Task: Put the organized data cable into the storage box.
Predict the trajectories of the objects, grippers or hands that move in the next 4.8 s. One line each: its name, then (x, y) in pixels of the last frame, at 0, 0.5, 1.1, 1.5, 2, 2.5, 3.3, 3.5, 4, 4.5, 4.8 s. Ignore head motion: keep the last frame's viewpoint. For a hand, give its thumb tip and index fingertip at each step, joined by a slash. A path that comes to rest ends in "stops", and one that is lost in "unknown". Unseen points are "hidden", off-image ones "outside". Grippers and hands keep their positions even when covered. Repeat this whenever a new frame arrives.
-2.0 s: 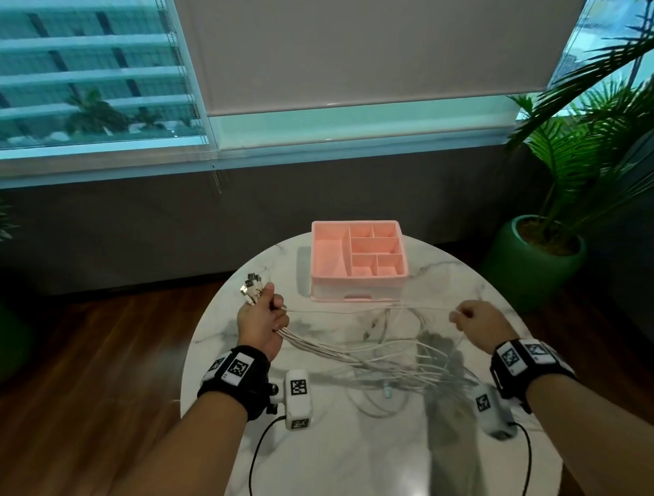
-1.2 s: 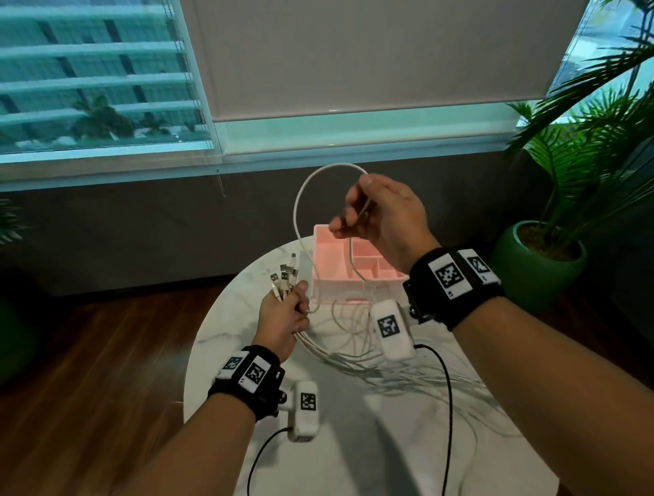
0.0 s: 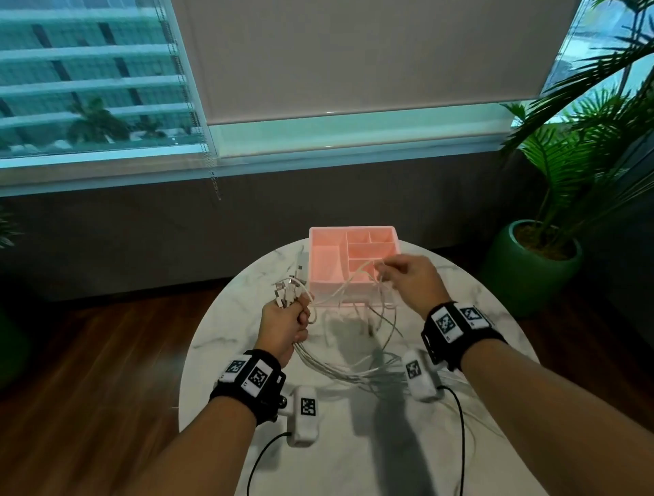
bundle of white data cables: (337, 372) (340, 371) (356, 372) (359, 366) (357, 363) (374, 383) (374, 387) (372, 387) (356, 389) (336, 398) (353, 396)
white data cable: (373, 263) (380, 207) (379, 165) (371, 184) (329, 165) (428, 101) (461, 162) (443, 181) (384, 250) (355, 303) (397, 260)
left hand: (304, 302)/(311, 301) (301, 291)/(306, 297) (302, 285)/(305, 294) (335, 283)/(329, 289) (351, 290)/(340, 289) (321, 323)/(313, 327) (297, 331)/(291, 337) (296, 323)/(292, 332) (309, 312)/(307, 319) (314, 327)/(307, 327) (304, 327)/(296, 331)
right hand: (378, 265)/(374, 270) (394, 223)/(388, 231) (398, 192)/(393, 197) (376, 211)/(366, 213) (350, 218)/(339, 205) (444, 143)/(433, 126) (496, 170)/(491, 163) (462, 201)/(458, 208) (383, 277)/(386, 287) (337, 347)/(341, 349) (402, 268)/(401, 270)

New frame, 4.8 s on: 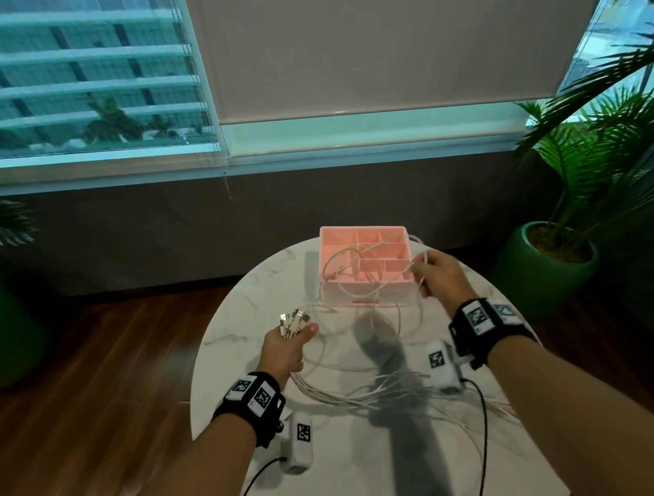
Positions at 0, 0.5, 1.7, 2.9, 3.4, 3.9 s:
bundle of white data cables: (363, 397) (377, 396) (346, 384) (367, 383) (350, 387) (337, 390)
white data cable: (409, 261) (452, 195) (351, 293) (437, 240) (425, 315) (346, 313)
left hand: (315, 326)/(307, 331) (310, 324)/(308, 327) (313, 299)/(314, 321) (301, 284)/(297, 317) (300, 286)/(296, 319) (304, 292)/(294, 323)
right hand: (414, 270)/(413, 271) (470, 219)/(467, 224) (348, 308)/(341, 317) (426, 244)/(425, 245) (408, 331)/(436, 330) (361, 304)/(358, 310)

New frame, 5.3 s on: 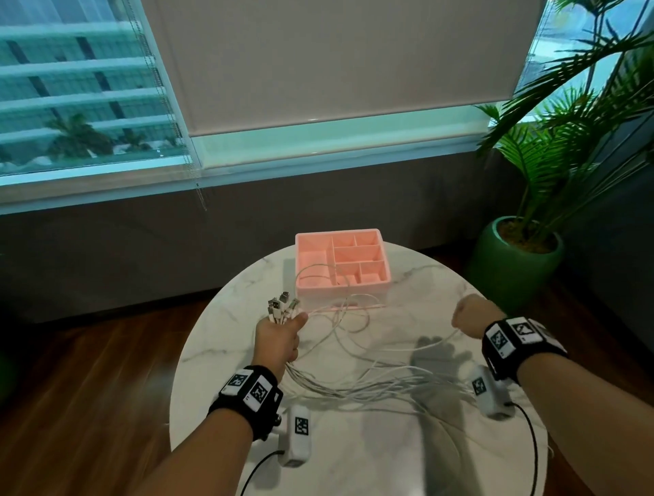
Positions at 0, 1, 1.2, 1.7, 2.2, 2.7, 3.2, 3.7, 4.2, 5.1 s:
bundle of white data cables: (358, 391) (323, 386) (335, 383) (336, 387) (331, 397) (361, 397) (353, 397) (332, 393) (326, 400) (362, 399)
white data cable: (434, 343) (328, 307) (338, 313) (350, 290) (350, 277) (427, 85) (404, 241) (360, 331) (351, 330) (568, 256)
left hand: (304, 317)/(288, 324) (293, 310)/(289, 326) (301, 302)/(301, 312) (322, 320)/(310, 320) (320, 334)/(310, 333) (313, 347)/(301, 344) (313, 339)/(305, 338) (319, 330)/(313, 330) (317, 336)/(311, 333) (297, 325)/(289, 334)
right hand: (460, 317)/(460, 322) (348, 313)/(335, 316) (358, 319)/(346, 320) (364, 285)/(362, 293) (352, 295)/(355, 296) (448, 121)/(436, 124) (394, 265)/(392, 273) (359, 336)/(359, 341) (351, 306)/(345, 320) (592, 253)/(592, 255)

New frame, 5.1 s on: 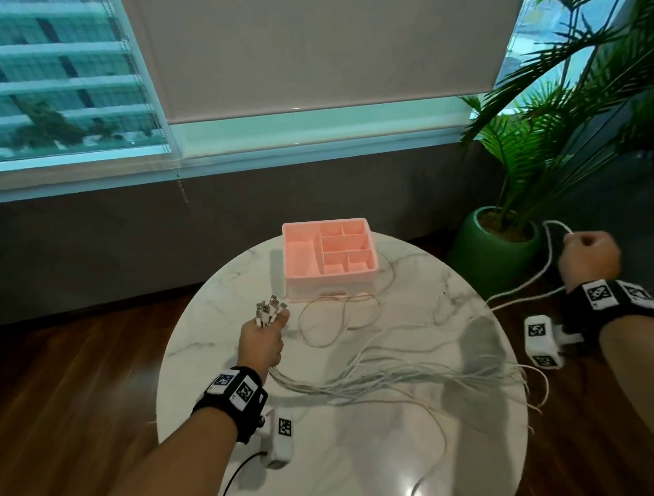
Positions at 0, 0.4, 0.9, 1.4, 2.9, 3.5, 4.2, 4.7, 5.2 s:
bundle of white data cables: (353, 384) (353, 378) (301, 359) (312, 373) (358, 347) (370, 355) (324, 356) (338, 356) (333, 371)
white data cable: (547, 240) (481, 340) hidden hidden hidden hidden hidden hidden hidden
left hand: (286, 313)/(278, 323) (290, 301)/(276, 315) (292, 281)/(283, 297) (294, 317)/(304, 316) (265, 281)/(255, 294) (286, 286)/(273, 304) (263, 279)/(257, 297) (268, 288)/(260, 305) (289, 298)/(273, 315)
right hand: (569, 237)/(568, 239) (519, 327)/(555, 324) (287, 382)/(299, 365) (278, 292)/(274, 271) (448, 363)/(469, 372) (502, 354)/(503, 356) (318, 363)/(326, 364) (359, 366)/(379, 364) (362, 331)/(361, 322)

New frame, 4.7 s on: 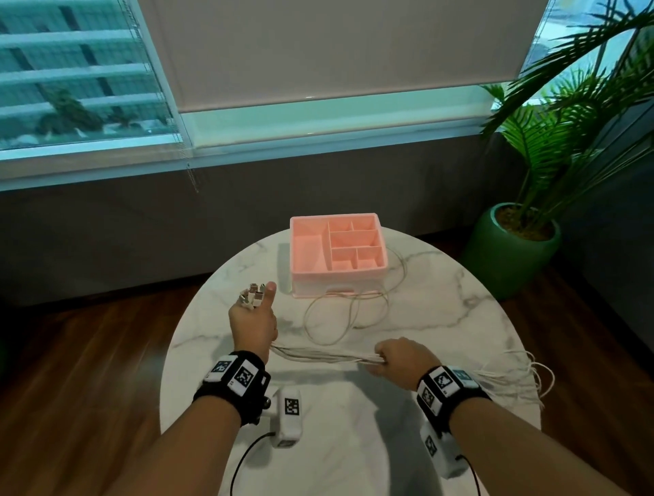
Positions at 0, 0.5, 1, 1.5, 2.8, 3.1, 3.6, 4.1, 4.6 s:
bundle of white data cables: (342, 357) (337, 372) (352, 365) (320, 363) (365, 364) (366, 359) (332, 342) (360, 356) (397, 302)
pinkish-white data cable: (354, 301) (354, 301) (350, 283) (354, 299) (439, 296) (445, 343) hidden hidden hidden
left hand: (273, 285)/(263, 301) (294, 295)/(277, 312) (296, 288)/(282, 303) (306, 281)/(313, 300) (253, 281)/(256, 303) (248, 278)/(251, 300) (265, 266)/(269, 289) (245, 270)/(247, 295) (285, 283)/(278, 306)
right hand: (364, 367)/(385, 366) (369, 331)/(368, 321) (407, 330)/(408, 332) (296, 304)/(293, 305) (528, 265)/(540, 267) (555, 352)/(569, 353) (322, 359)/(326, 317) (443, 380)/(463, 387) (512, 240)/(530, 252)

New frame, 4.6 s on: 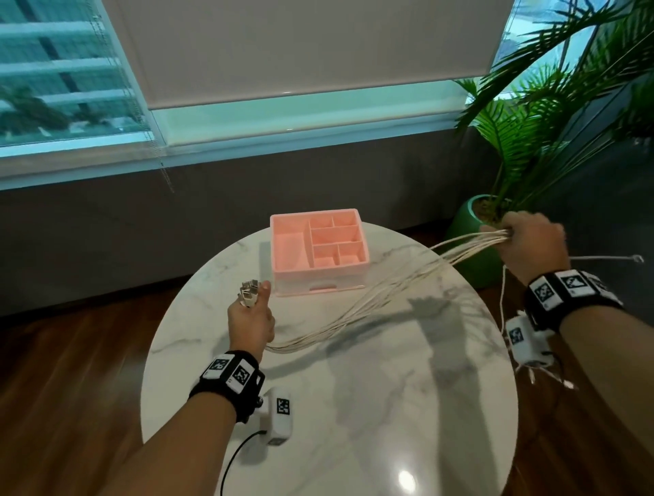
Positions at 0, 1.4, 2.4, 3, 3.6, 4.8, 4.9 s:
bundle of white data cables: (378, 297) (293, 339) (305, 352) (309, 338) (327, 308) (338, 275) (341, 272)
left hand: (265, 283)/(259, 306) (244, 306)/(241, 310) (260, 287)/(250, 296) (274, 289)/(271, 284) (314, 304)/(290, 333) (325, 295)/(337, 324) (330, 295)/(342, 314)
right hand: (485, 231)/(502, 243) (285, 346)/(304, 352) (312, 361)/(328, 361) (299, 346)/(324, 355) (327, 318)/(342, 316) (340, 260)/(361, 269) (337, 255)/(362, 268)

